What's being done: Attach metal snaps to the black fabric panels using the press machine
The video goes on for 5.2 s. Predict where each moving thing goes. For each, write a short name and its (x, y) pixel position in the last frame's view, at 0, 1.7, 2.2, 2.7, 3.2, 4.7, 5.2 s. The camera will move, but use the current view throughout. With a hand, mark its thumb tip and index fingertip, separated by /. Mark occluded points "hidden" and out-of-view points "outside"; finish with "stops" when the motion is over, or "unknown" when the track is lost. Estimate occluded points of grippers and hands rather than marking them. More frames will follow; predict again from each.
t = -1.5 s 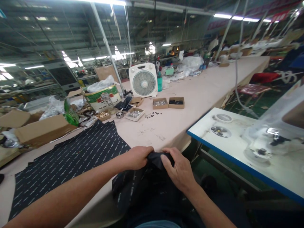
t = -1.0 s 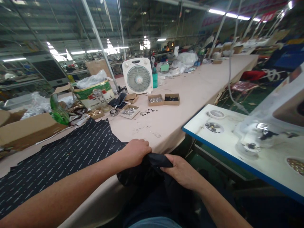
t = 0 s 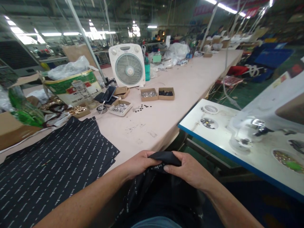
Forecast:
black printed fabric panel: (157, 184) hidden hidden (161, 170) (168, 201) (177, 213) (174, 200)
small black snap cap: hidden (145, 103) (142, 106) (143, 120) (178, 180) hidden hidden
right hand: (166, 167)/(163, 162) (148, 121)/(149, 122) (143, 109)/(142, 111) (148, 123)/(148, 125) (176, 186)/(177, 179) outside/(177, 186) (181, 206)/(173, 183)

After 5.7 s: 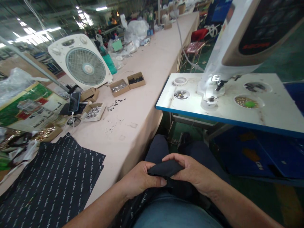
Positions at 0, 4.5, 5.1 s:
black printed fabric panel: (164, 181) (205, 137) (204, 126)
left hand: (167, 184)/(165, 180) (214, 151)/(198, 150) (218, 111)/(212, 113)
right hand: (170, 177)/(163, 162) (207, 144)/(201, 118) (223, 109)/(218, 111)

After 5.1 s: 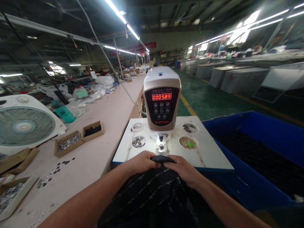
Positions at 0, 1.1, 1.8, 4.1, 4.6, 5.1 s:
black printed fabric panel: (152, 190) (159, 176) (158, 176) hidden hidden hidden
left hand: (160, 167)/(158, 168) (162, 146)/(159, 148) (159, 145)/(157, 146) unknown
right hand: (163, 165)/(162, 165) (163, 141)/(162, 143) (164, 140)/(161, 141) unknown

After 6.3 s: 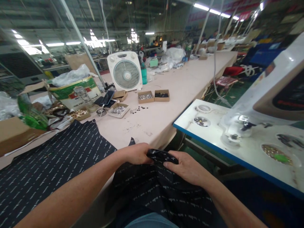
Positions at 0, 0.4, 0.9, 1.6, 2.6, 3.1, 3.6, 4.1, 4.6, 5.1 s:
black printed fabric panel: (157, 187) (161, 185) (159, 178) (158, 171) hidden hidden (170, 166) (171, 209) (177, 223) (181, 226)
small black snap cap: (144, 108) (144, 108) (144, 108) (144, 108) (144, 108) (148, 107) (151, 124) (173, 185) (181, 200) hidden
left hand: (151, 163)/(150, 164) (158, 166)/(156, 167) (160, 164)/(161, 163) (160, 160)/(164, 158) unknown
right hand: (167, 162)/(168, 166) (169, 158)/(167, 159) (167, 153)/(163, 152) (162, 149)/(157, 147) (151, 116)/(152, 117) (149, 107)/(149, 109) (154, 126)/(155, 127) (175, 187)/(175, 181) (183, 201)/(182, 188) (190, 208)/(180, 200)

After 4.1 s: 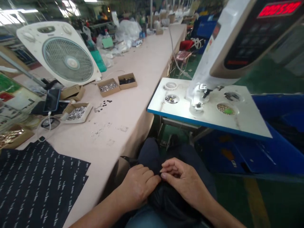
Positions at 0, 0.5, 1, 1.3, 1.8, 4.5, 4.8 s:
black printed fabric panel: (164, 196) (172, 210) (175, 209) (173, 202) (165, 188) hidden hidden
small black snap cap: (161, 174) (170, 185) hidden hidden hidden hidden hidden
left hand: (155, 184)/(159, 181) (165, 196)/(167, 190) (160, 193)/(165, 187) (159, 193)/(166, 189) (169, 195)/(160, 190) unknown
right hand: (163, 174)/(162, 168) (173, 184)/(168, 173) (179, 188)/(169, 186) outside/(166, 175) (173, 187)/(162, 171) (121, 125)/(122, 127) (120, 125)/(120, 127)

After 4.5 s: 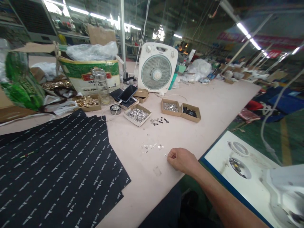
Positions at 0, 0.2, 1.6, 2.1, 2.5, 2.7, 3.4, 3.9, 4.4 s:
small silver snap washer: (166, 155) (166, 155) outside hidden hidden hidden hidden hidden hidden
right hand: (172, 158)/(170, 161) (172, 159)/(170, 160) outside outside outside outside outside outside outside

